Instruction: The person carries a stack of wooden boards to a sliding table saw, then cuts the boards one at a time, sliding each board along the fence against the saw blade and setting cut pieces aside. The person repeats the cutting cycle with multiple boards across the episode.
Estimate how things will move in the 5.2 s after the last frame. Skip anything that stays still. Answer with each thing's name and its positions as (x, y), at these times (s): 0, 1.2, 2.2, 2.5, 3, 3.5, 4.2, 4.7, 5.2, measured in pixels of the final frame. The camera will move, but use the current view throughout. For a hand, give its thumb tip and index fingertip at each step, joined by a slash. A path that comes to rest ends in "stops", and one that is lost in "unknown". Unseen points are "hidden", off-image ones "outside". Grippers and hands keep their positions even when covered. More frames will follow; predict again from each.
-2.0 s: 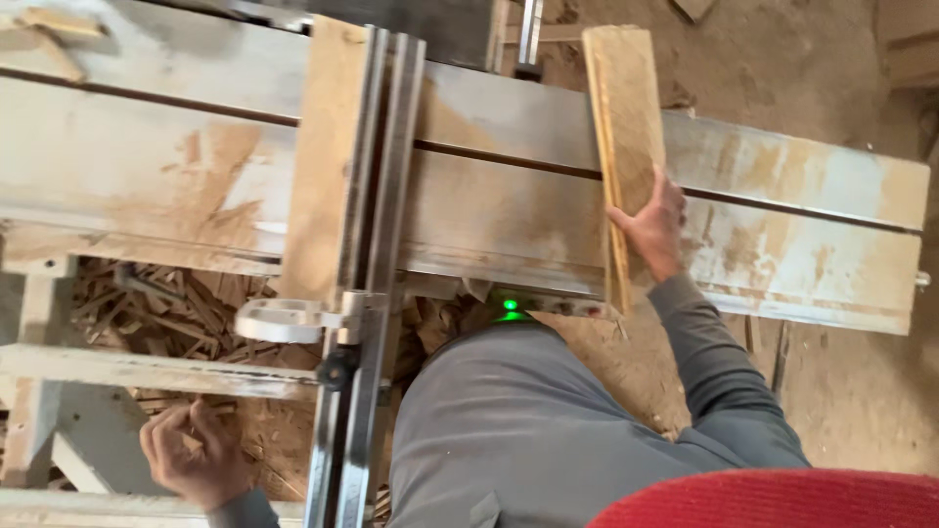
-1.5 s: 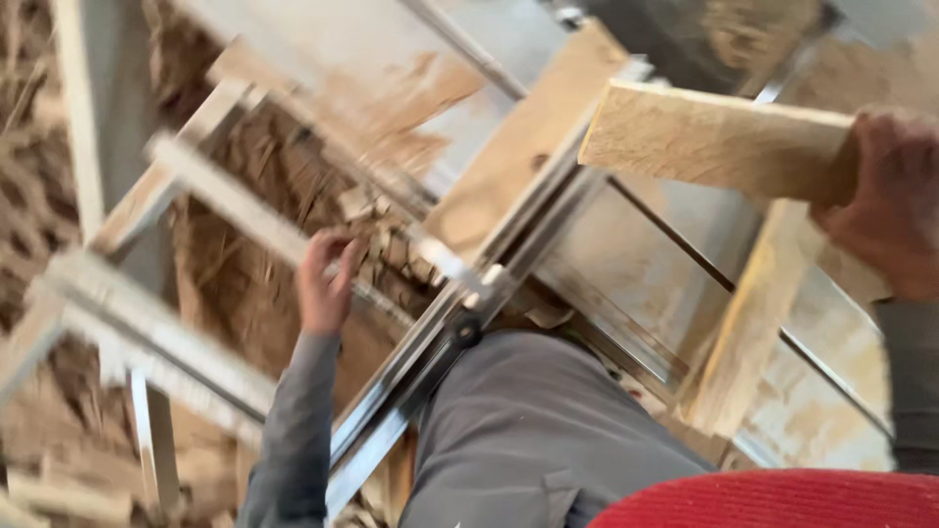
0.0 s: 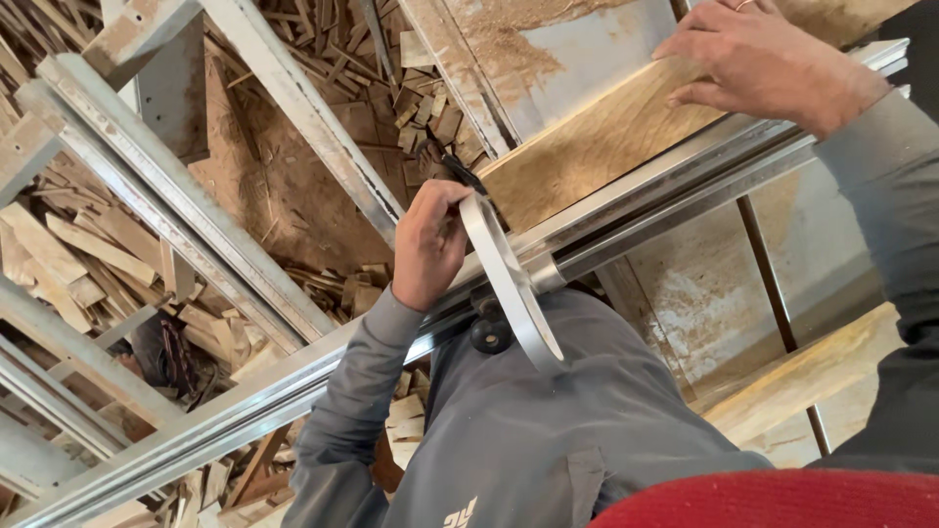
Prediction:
pale wooden board: (646, 125) (678, 101) (668, 105) (688, 94) (676, 94) (669, 100) (657, 99) (659, 89) (653, 90)
metal flip stop with black knob: (508, 279) (507, 257) (506, 262) (498, 269) stops
sliding saw table with fence: (719, 169) (719, 169) (719, 169) (719, 169) (719, 169) (719, 169) (719, 169) (723, 146) (713, 144)
left hand: (463, 216)/(464, 196) (473, 194)/(480, 175) (512, 186)/(522, 155) (499, 150)/(522, 143) (606, 114)/(599, 98) (573, 137)/(581, 82) (548, 142)/(554, 108) (585, 107)/(571, 79) (565, 113)/(554, 73)
right hand: (677, 105)/(661, 55) (660, 107)/(643, 68) (697, 99)/(680, 63) (692, 100)/(677, 60) (667, 98)/(655, 55) outside outside (567, 219)/(581, 201) (579, 201)/(584, 197)

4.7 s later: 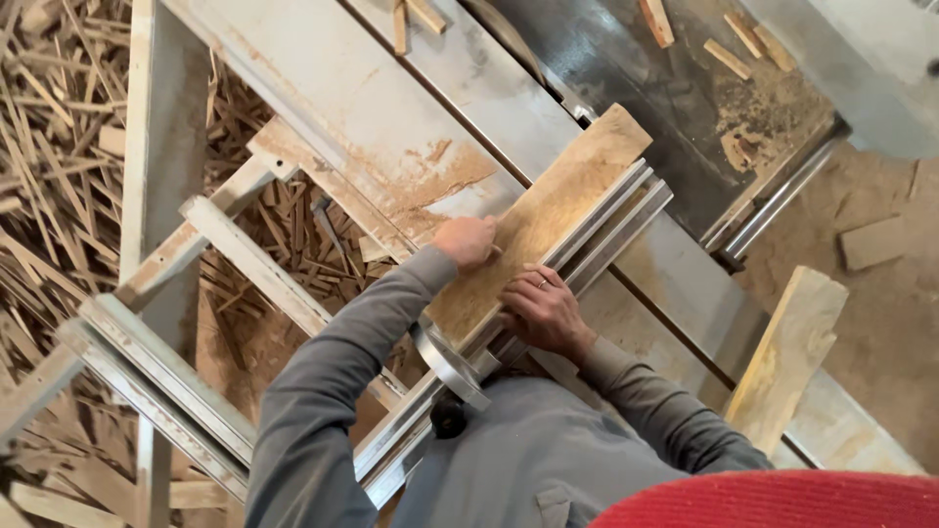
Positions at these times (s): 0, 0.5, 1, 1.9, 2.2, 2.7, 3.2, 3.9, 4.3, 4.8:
pale wooden board: (536, 220) (532, 222) (527, 229) (518, 229) (521, 229) (599, 162) (552, 177) (538, 226) (536, 234) (546, 229)
left hand: (498, 247)/(482, 232) (485, 254)/(468, 231) (483, 248)/(466, 226) (492, 240)/(483, 200) (500, 242)/(483, 192) (558, 191)/(556, 175) (474, 204)/(488, 180) (469, 277)/(476, 236) (472, 282)/(471, 250) (472, 289)/(467, 261)
right hand: (498, 318)/(502, 301) (500, 300)/(502, 297) (507, 300)/(505, 296) (502, 303)/(506, 301) (505, 302)/(505, 297) (592, 235)/(627, 190) (592, 175)/(572, 159) (623, 145)/(622, 132) (627, 147)/(621, 147) (628, 144)/(639, 164)

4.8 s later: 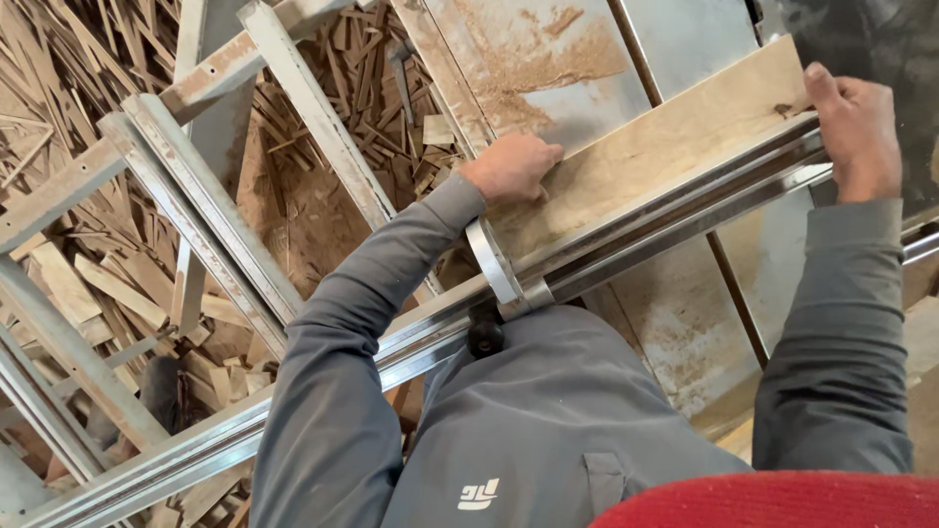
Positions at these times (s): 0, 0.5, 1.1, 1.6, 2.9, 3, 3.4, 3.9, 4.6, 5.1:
pale wooden board: (653, 154) (653, 157) (652, 155) (645, 159) (670, 181) (670, 187) (669, 204) (655, 189) (663, 197) outside
sliding saw table with fence: (697, 202) (697, 202) (697, 202) (702, 203) (696, 187) (691, 183) (694, 193) (687, 179) (683, 164) (698, 196)
left hand: (541, 198)/(546, 164) (541, 204)/(540, 181) (552, 209)/(539, 185) (586, 176)/(581, 160) (567, 148)/(560, 118) (568, 146)/(562, 115) (572, 150)/(565, 117) (571, 156)/(574, 102) (603, 135)/(595, 126) (793, 191)/(762, 179)
right hand: (810, 74)/(806, 105) (801, 100)/(803, 98) (810, 101)/(809, 89) (814, 86)/(830, 72) (582, 231)/(583, 223) (579, 233)/(582, 225) (574, 241)/(583, 232) (574, 234)/(581, 224) (571, 222)/(580, 214) (752, 306)/(787, 273)

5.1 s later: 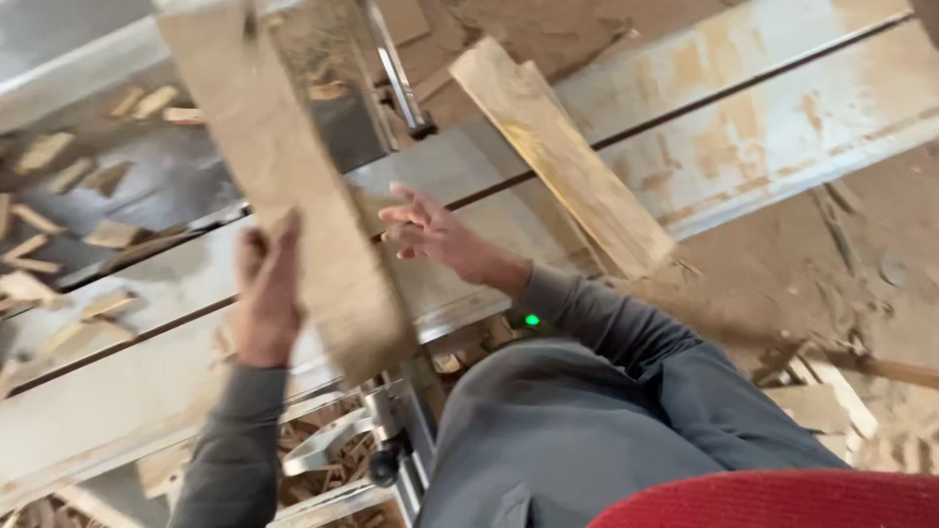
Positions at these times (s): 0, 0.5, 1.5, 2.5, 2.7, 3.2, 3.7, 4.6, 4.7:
pale wooden board: (286, 191) (687, 129) (629, 77) stops
pair of yellow-streaked wooden boards: (562, 158) (562, 158) (520, 163) (217, 257) (271, 246) (326, 248) (336, 251) (343, 258) (375, 235)
left hand: (288, 231)/(281, 248) (595, 264)/(590, 275) (529, 231)/(544, 239) (291, 345)/(238, 325) (322, 339)/(288, 320) (357, 337)/(332, 330) (358, 359)/(334, 345) (333, 392)/(327, 383) (339, 415)/(330, 397)
right hand: (398, 233)/(393, 195) (698, 144)/(711, 128) (550, 261)/(559, 213) (301, 216)/(292, 193) (286, 195)/(277, 175) (256, 175)/(242, 129) (294, 174)/(287, 159) (312, 168)/(324, 160) (308, 156)/(312, 140)

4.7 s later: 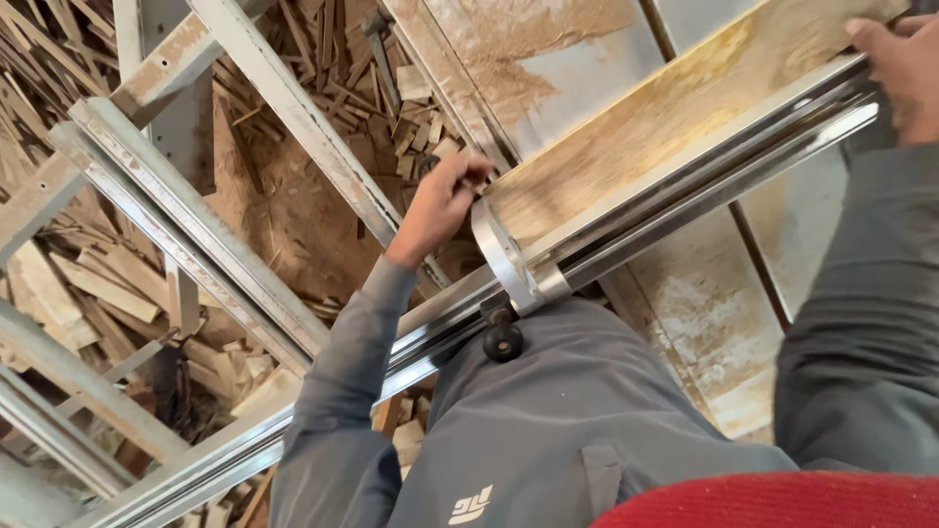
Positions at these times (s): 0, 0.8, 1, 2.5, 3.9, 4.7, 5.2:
pair of yellow-streaked wooden boards: (675, 125) (663, 122) (659, 131) (661, 138) (668, 118) (659, 101) (642, 96)
metal flip stop with black knob: (503, 255) (524, 290) (528, 287) (512, 276) (521, 282) stops
sliding saw table with fence: (716, 173) (716, 173) (716, 173) (716, 173) (716, 173) (726, 154) (713, 150)
left hand: (473, 183)/(491, 162) (496, 216)/(494, 187) (500, 231)/(506, 187) (487, 224)/(483, 167) (520, 129)/(529, 98) (586, 122)/(579, 89) (566, 104)/(563, 72)
right hand: (842, 31)/(861, 20) (618, 135)/(625, 82) (746, 40)/outside unknown

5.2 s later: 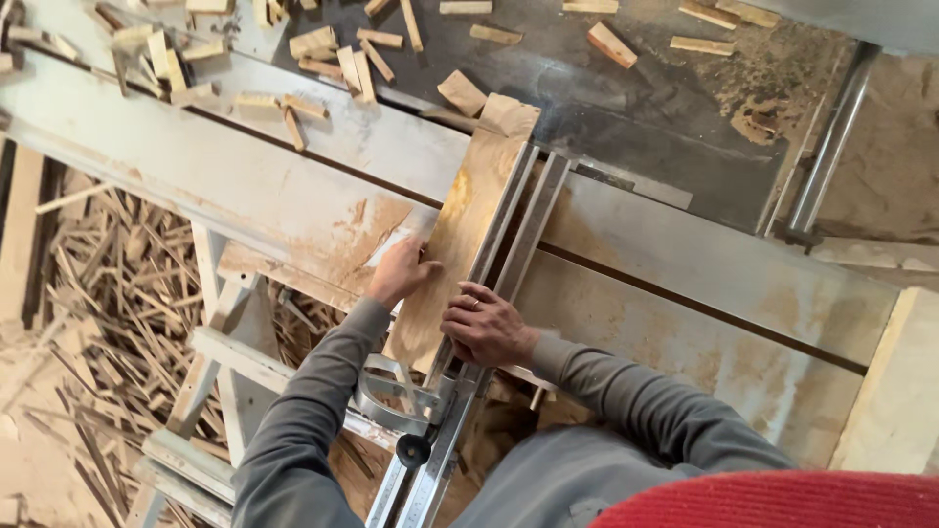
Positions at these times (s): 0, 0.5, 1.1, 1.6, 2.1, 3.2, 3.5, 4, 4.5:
pair of yellow-streaked wooden boards: (462, 235) (449, 244) (460, 247) (474, 252) (476, 251) (474, 261) (470, 255) (452, 248) (452, 248)
small wooden offcuts: (508, 116) (508, 116) (508, 116) (508, 116) (433, 85) (554, 49) (558, 69) (628, 76) (611, 396)
left hand: (438, 266)/(426, 250) (433, 256)/(417, 247) (450, 253)/(439, 233) (456, 265)/(440, 255) (461, 270)/(444, 260) (458, 271)/(444, 262) (458, 270)/(439, 258) (389, 283)/(365, 260) (363, 331)/(358, 317)
right hand: (453, 334)/(446, 328) (452, 328)/(449, 327) (506, 319)/(498, 313) (490, 91)/(436, 42) (450, 81)/(391, 67) (545, 64)/(521, 26) (529, 98)/(544, 42) (586, 93)/(591, 73) (565, 408)/(558, 400)

